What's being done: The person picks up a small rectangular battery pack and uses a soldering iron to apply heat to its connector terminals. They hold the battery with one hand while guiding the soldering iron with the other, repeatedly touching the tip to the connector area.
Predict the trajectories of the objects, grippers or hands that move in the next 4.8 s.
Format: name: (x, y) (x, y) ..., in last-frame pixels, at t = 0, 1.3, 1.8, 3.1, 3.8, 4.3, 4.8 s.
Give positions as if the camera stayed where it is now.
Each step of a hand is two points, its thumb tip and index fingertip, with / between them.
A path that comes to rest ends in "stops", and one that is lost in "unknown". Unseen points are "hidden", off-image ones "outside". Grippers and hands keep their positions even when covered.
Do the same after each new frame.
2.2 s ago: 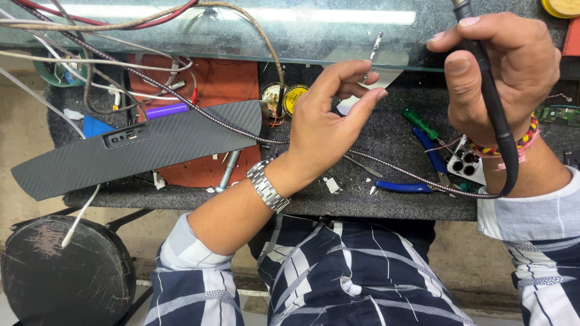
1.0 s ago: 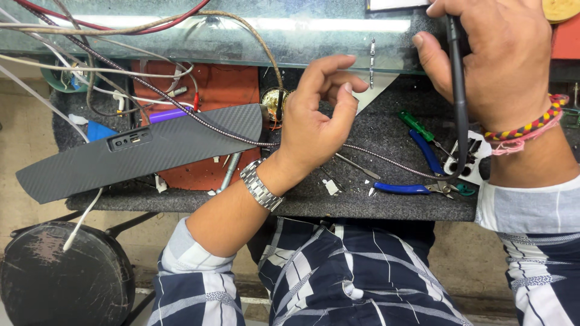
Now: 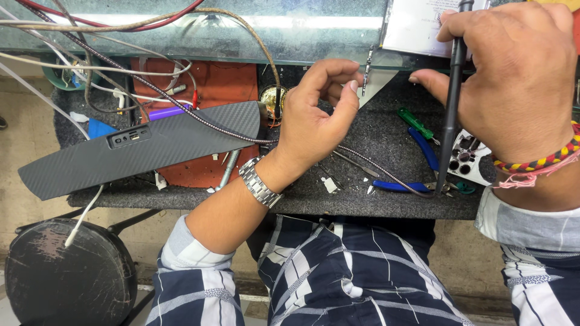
black soldering iron: (456, 77) (480, 79) (420, 123) (494, 85) (493, 94) (483, 94) (542, 90)
flat silver battery pack: (426, 25) (476, 10) (376, 73) (345, 80) (363, 95) (347, 79) (316, 67)
left hand: (354, 88)/(355, 66) (355, 87)/(356, 69) (319, 66)/(343, 58) (300, 68)/(306, 43) (325, 92)/(324, 68) (306, 72)/(305, 47) (281, 48)/(290, 36)
right hand: (439, 88)/(461, 54) (464, 60)/(475, 55) (405, 107)/(408, 112) (441, 70)/(468, 52) (430, 80)/(480, 62) (427, 78)/(467, 66) (526, 67)/(476, 37)

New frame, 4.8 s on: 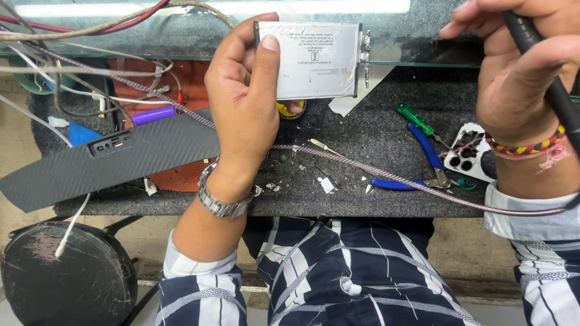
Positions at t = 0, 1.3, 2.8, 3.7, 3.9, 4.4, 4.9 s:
black soldering iron: (549, 81) (444, 105) (428, 125) (424, 126) (423, 126) (424, 124) (427, 121)
left hand: (270, 42)/(279, 27) (275, 45)/(281, 21) (274, 46)/(272, 17) (313, 68)/(265, 13) (317, 65)/(272, 13) (315, 68)/(271, 17) (317, 67)/(269, 18)
right hand: (533, 58)/(480, 23) (401, 105)/(412, 86) (393, 117)/(395, 104) (392, 120)/(393, 107) (391, 120)/(392, 107) (391, 117)/(394, 107) (392, 111)/(397, 104)

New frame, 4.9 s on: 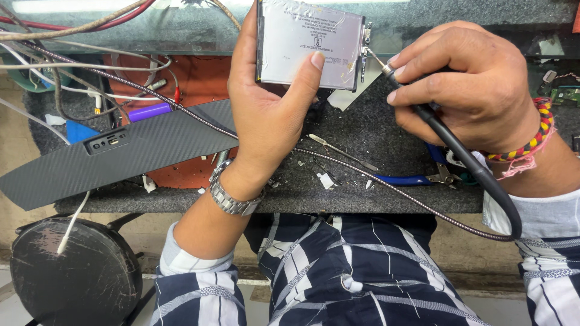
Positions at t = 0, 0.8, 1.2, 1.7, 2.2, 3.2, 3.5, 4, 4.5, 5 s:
black soldering iron: (429, 115) (436, 120) (438, 117) (431, 118) (439, 116) (433, 103) stops
right hand: (392, 105)/(398, 98) (397, 111)/(401, 102) (398, 108)/(401, 98) (396, 111)/(400, 100) (399, 107)/(403, 98) (395, 90)/(400, 81) stops

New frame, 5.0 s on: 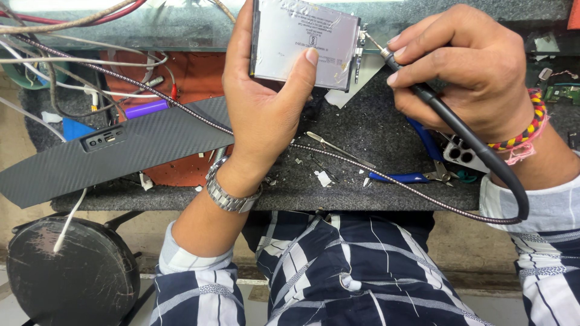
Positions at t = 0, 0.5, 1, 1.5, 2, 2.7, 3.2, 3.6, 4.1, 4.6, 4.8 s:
black soldering iron: (431, 99) (439, 100) (439, 96) (435, 95) (448, 102) (443, 102) (443, 100) (442, 101) (436, 102) stops
right hand: (389, 86)/(396, 77) (395, 85)/(402, 77) (394, 83)/(403, 73) (394, 82)/(400, 74) (403, 97)/(409, 85) (398, 98)/(405, 88) (397, 96)/(404, 84) (399, 97)/(404, 86) (393, 97)/(396, 85) stops

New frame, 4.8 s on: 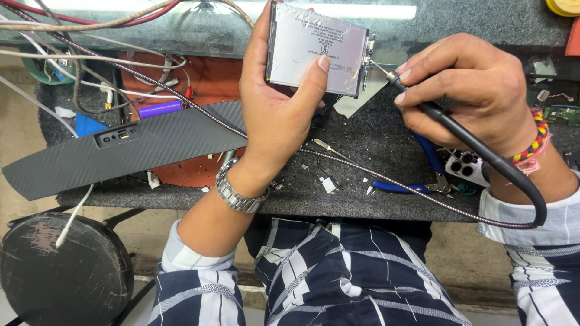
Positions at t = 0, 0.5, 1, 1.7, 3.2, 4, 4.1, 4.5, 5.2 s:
black soldering iron: (440, 116) (443, 114) (446, 116) (449, 107) (443, 108) (453, 103) (453, 103) (460, 98) (469, 101)
flat silver battery pack: (317, 51) (319, 48) (317, 51) (319, 54) (317, 52) (318, 52) (318, 52) (321, 53) (345, 65)
thin battery connector circuit strip: (368, 62) (368, 62) (368, 62) (368, 62) (368, 62) (368, 62) (368, 62) (378, 67) (408, 80)
left hand: (323, 63)/(276, 9) (325, 60)/(278, 4) (322, 64)/(276, 11) (324, 66)/(278, 14) (321, 64)/(276, 14) (322, 64)/(278, 11) (322, 64)/(277, 11) (320, 67)/(271, 5) (338, 89)/(278, 6)
right hand: (400, 108)/(403, 97) (402, 105)/(404, 94) (404, 111)/(407, 99) (404, 96)/(411, 87) (403, 97)/(408, 87) (408, 91)/(416, 82) (409, 88)/(419, 80) (421, 78)/(435, 67) (395, 115)/(449, 58)

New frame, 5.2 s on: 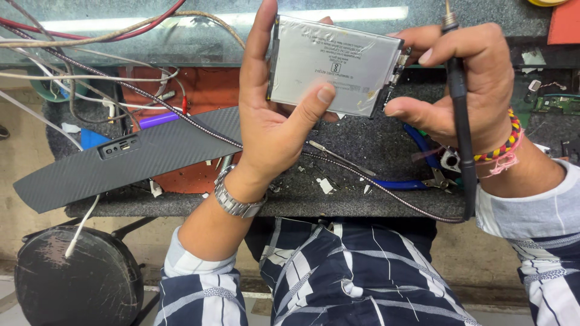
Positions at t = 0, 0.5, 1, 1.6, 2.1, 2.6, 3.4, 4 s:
black soldering iron: (458, 95) (452, 96) (466, 85) (463, 87) (465, 86) (470, 87) (491, 126) (474, 109)
flat silver battery pack: (333, 68) (333, 64) (343, 71) (342, 66) (350, 71) (352, 72) (351, 94) (341, 83)
thin battery connector circuit strip: (395, 78) (393, 72) (404, 79) (406, 77) (416, 69) (420, 72) (417, 91) (403, 70)
left hand: (328, 91)/(265, 15) (329, 90)/(263, 12) (339, 97)/(283, 19) (331, 91)/(283, 23) (338, 93)/(323, 60) (333, 88)/(319, 76) (339, 125)/(315, 44) (330, 123)/(316, 55)
right hand: (387, 114)/(435, 55) (390, 97)/(432, 67) (400, 85)/(443, 56) (400, 89)/(444, 58) (401, 82)/(449, 55) (404, 80)/(457, 49) (409, 109)/(468, 106) (404, 85)/(468, 73)

